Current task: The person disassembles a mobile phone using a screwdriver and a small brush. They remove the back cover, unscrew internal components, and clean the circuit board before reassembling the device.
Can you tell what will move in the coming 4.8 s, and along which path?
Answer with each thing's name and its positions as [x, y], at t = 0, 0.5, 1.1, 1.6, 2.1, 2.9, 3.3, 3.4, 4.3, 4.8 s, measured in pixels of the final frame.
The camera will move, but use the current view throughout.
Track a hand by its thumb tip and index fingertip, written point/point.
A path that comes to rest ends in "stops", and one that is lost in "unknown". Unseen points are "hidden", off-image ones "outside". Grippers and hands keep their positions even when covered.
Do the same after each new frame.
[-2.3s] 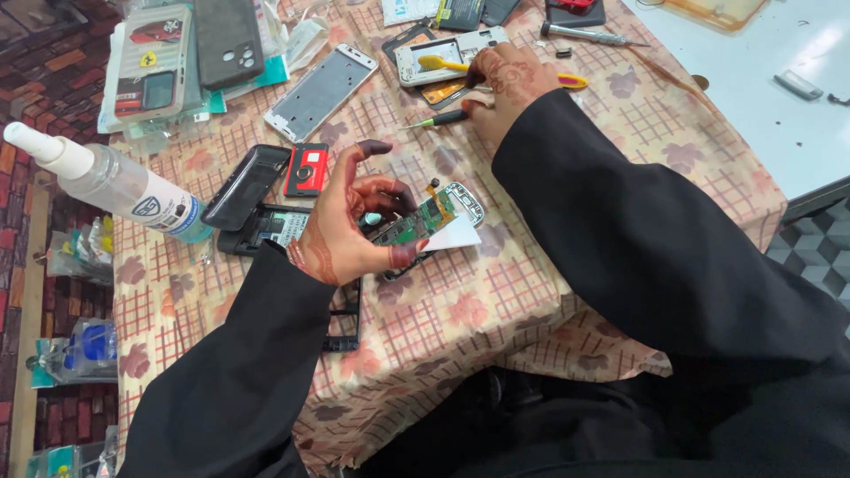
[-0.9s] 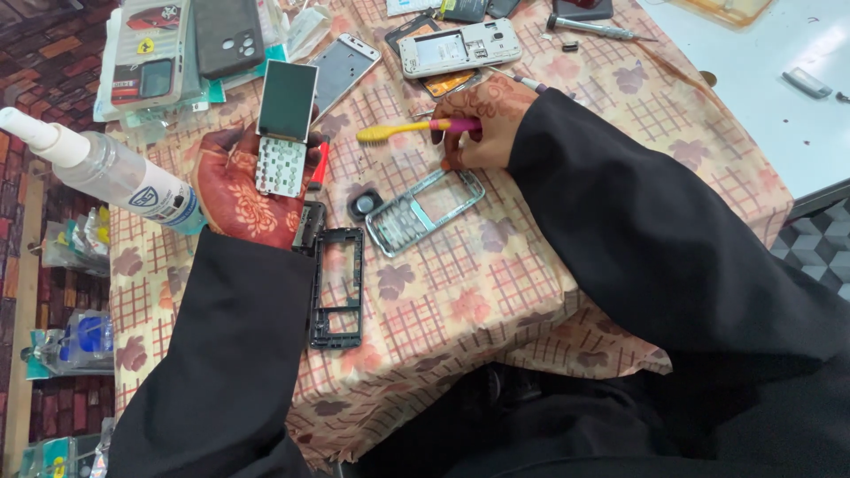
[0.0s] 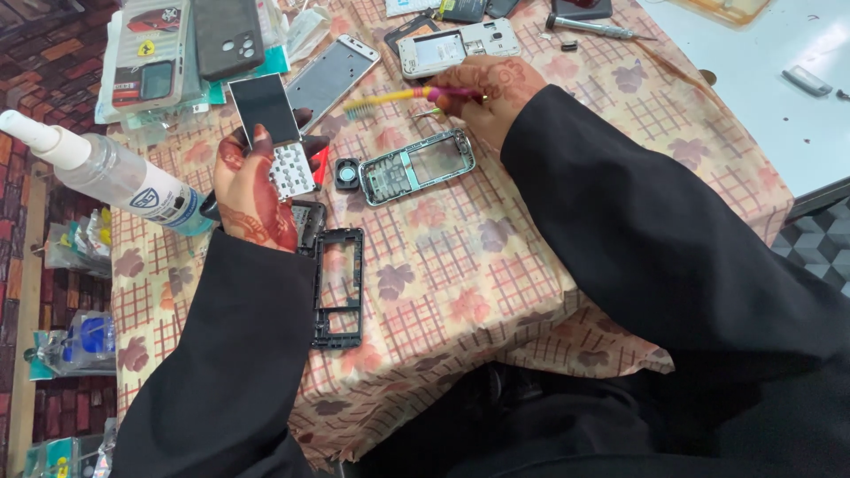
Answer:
yellow and pink toothbrush: [428, 92] [432, 119] [422, 128] [431, 131] [429, 127] [429, 130] [427, 144] [427, 146] [449, 145] [438, 158]
green circuit board with screen: [278, 141] [282, 145] [281, 147] [291, 158] [335, 159] [347, 174] [346, 173] [346, 174] stops
silver phone front housing with keypad: [417, 167] [417, 167] [417, 167] [417, 167] [417, 167] [407, 174] [405, 176] [405, 178] [408, 183] [401, 197]
left hand: [264, 129]/[268, 120] [298, 143]/[286, 120] [298, 147]/[280, 110] [315, 152]/[303, 126] [342, 177]/[320, 139] [367, 206]/[342, 160] [367, 207]/[339, 156] [367, 208]/[340, 158] [370, 217]/[353, 172] [368, 220]/[343, 164]
right hand: [439, 101]/[434, 85] [444, 127]/[443, 108] [445, 130]/[428, 114] [444, 133]/[433, 116] [446, 129]/[433, 110] [442, 133]/[429, 124] [447, 141]/[428, 131] [447, 142]/[430, 130] [473, 134]/[451, 132] [469, 141]/[448, 138]

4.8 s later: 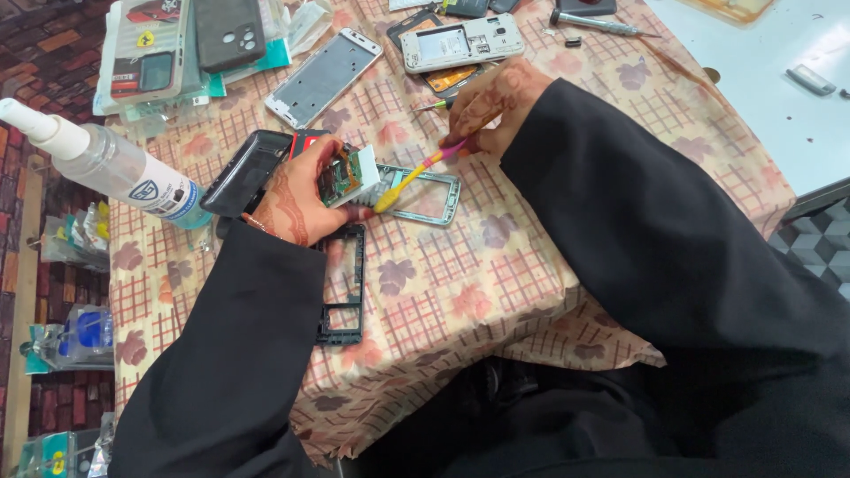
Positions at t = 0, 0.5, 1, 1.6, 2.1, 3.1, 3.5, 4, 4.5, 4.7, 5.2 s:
yellow and pink toothbrush: [441, 154] [422, 153] [452, 127] [459, 150] [456, 127] [451, 113] [452, 112] [454, 112] [452, 111] [445, 116] [445, 133]
green circuit board with screen: [351, 175] [349, 169] [352, 174] [356, 175] [354, 180] [354, 169] [350, 166] [360, 186] stops
silver phone front housing with keypad: [404, 193] [398, 192] [406, 182] [414, 183] [412, 184] [409, 165] [406, 162] [415, 195] [413, 197] [415, 197] [410, 180]
left hand: [370, 216]/[345, 159] [373, 217]/[341, 153] [382, 214]/[341, 157] [385, 216]/[346, 157] [382, 217]/[354, 163] [373, 193]/[355, 155] [367, 188]/[352, 143] [385, 224]/[367, 175] [388, 210]/[362, 172] [388, 229]/[365, 174] [388, 221]/[363, 170]
right hand: [472, 137]/[452, 134] [444, 152]/[430, 135] [476, 126]/[463, 106] [483, 149]/[468, 136] [477, 138]/[468, 109] [473, 125]/[465, 99] [473, 125]/[464, 96] [471, 126]/[466, 99] [465, 124]/[466, 97] [450, 127]/[465, 102] [451, 142]/[451, 114]

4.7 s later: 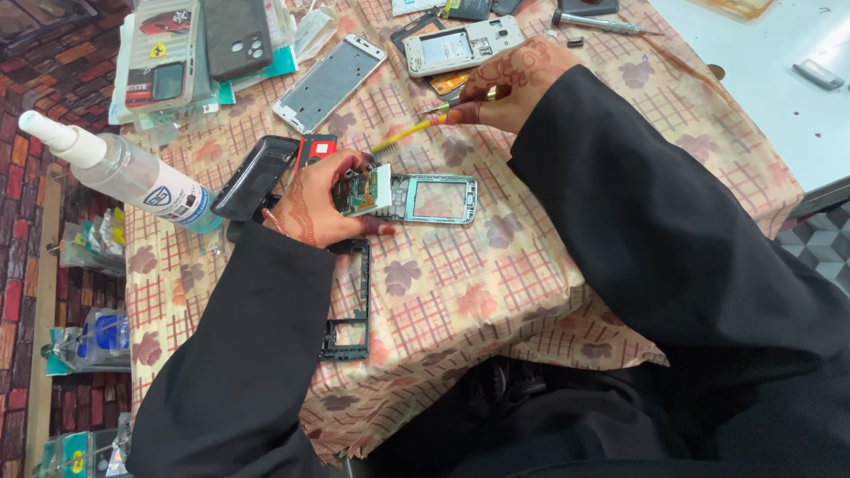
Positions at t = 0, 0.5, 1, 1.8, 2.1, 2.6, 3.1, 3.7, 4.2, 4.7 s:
yellow and pink toothbrush: [445, 117] [445, 133] [486, 119] [525, 148] [489, 160] [449, 168] [460, 138] [502, 64] [509, 69] [509, 69]
green circuit board with screen: [364, 191] [362, 186] [369, 189] [369, 192] [367, 193] [366, 196] [366, 197] [372, 188] [388, 203] [408, 171]
silver phone front housing with keypad: [417, 198] [411, 181] [413, 183] [413, 188] [413, 188] [412, 189] [412, 189] [412, 186] [421, 197] [414, 197]
left hand: [390, 229]/[367, 175] [391, 222]/[365, 171] [387, 222]/[364, 179] [391, 224]/[370, 179] [389, 224]/[369, 177] [381, 235]/[363, 174] [384, 232]/[365, 178] [395, 226]/[370, 169] [408, 242]/[393, 182] [359, 193]/[349, 157]
right hand: [451, 128]/[466, 102] [452, 142]/[452, 114] [501, 122]/[513, 89] [542, 140]/[545, 120] [504, 159]/[504, 142] [454, 178]/[455, 153] [464, 142]/[473, 122] [466, 115]/[463, 38] [426, 192]/[384, 196] [460, 142]/[434, 127]

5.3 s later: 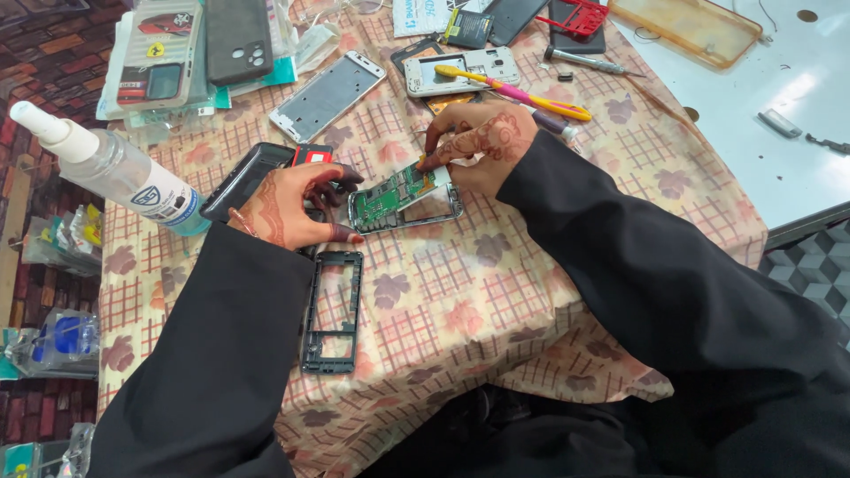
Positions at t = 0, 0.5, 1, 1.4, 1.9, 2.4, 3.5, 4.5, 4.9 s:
green circuit board with screen: [397, 197] [395, 201] [396, 200] [398, 201] [397, 200] [397, 200] [400, 204] [405, 220] [405, 220]
silver phone front housing with keypad: [406, 208] [404, 206] [404, 207] [403, 207] [402, 206] [402, 204] [403, 208] [410, 227] [410, 227]
black plastic phone frame: [333, 312] [333, 312] [333, 312] [333, 312] [333, 312] [333, 312] [335, 308] [383, 207] [377, 166]
left hand: [355, 242]/[358, 182] [355, 240]/[355, 183] [355, 242]/[359, 193] [356, 242]/[356, 194] [358, 241]/[357, 194] [357, 242]/[360, 195] [341, 267]/[321, 240] [329, 192]/[325, 160] [312, 158]/[320, 149]
right hand: [451, 169]/[433, 148] [455, 176]/[423, 171] [457, 171]/[425, 170] [462, 154]/[438, 156] [463, 161]/[444, 150] [467, 146]/[443, 150] [437, 239]/[421, 182] [436, 199]/[414, 143] [431, 188]/[415, 154]

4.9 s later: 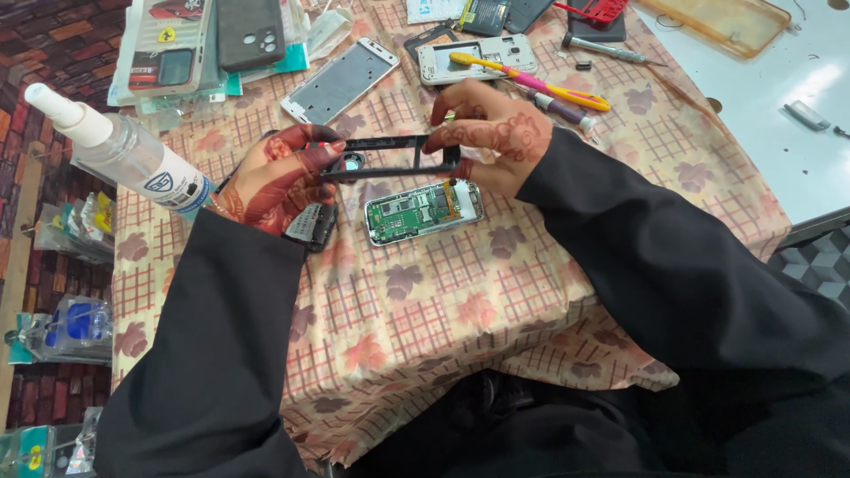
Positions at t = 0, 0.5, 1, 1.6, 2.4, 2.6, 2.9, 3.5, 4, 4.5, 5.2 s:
black plastic phone frame: [392, 157] [393, 137] [395, 149] [413, 204] [418, 213] stops
green and black screwdriver: [495, 111] [495, 111] [495, 111] [495, 111] [495, 111] [495, 111] [495, 111] [491, 109] [458, 83] [509, 158] [498, 192]
left hand: [325, 149]/[333, 140] [318, 137]/[335, 154] [322, 139]/[334, 160] [356, 188]/[356, 188] [361, 205]/[359, 187] [358, 200]/[355, 189] [372, 227]/[367, 184] [391, 253]/[393, 204] [389, 253]/[390, 203] [391, 253]/[391, 203] [392, 254]/[397, 197]
right hand: [445, 180]/[429, 145] [441, 155]/[443, 97] [440, 190]/[441, 119] [465, 225]/[449, 165] [467, 228]/[447, 173] [467, 226]/[450, 175] [465, 225]/[452, 175] [489, 118]/[495, 85] [470, 108]/[476, 89] [495, 148]/[511, 145] [465, 234]/[481, 216]

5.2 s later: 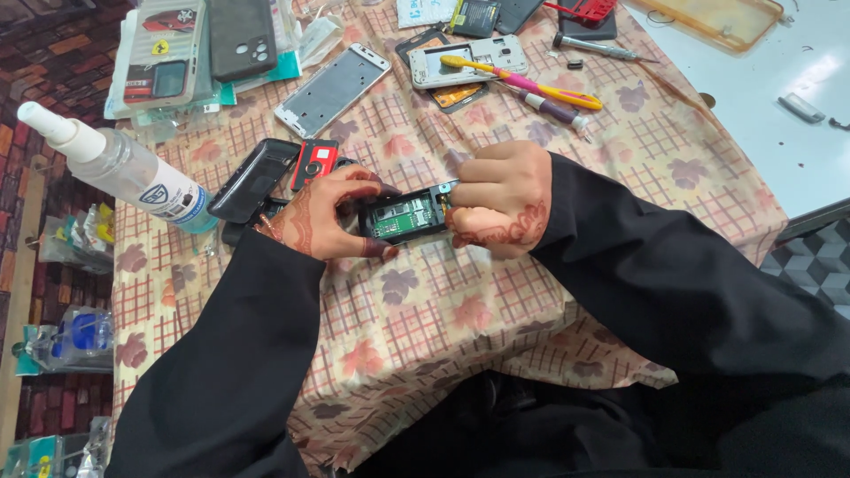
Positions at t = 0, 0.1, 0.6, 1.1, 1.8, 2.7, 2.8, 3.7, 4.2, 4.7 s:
green and black screwdriver: [480, 197] [479, 201] [475, 221] [494, 203] [494, 213] [494, 215] [493, 215] [492, 124] [490, 112] [482, 196]
right hand: [458, 238]/[473, 220] [455, 233]/[470, 218] [457, 222]/[469, 215] [482, 200]/[496, 201] [481, 216]/[494, 208] [484, 218]/[492, 213] [482, 216]/[491, 211] [469, 122]/[497, 120] [479, 113]/[488, 108] [468, 196]/[472, 186]

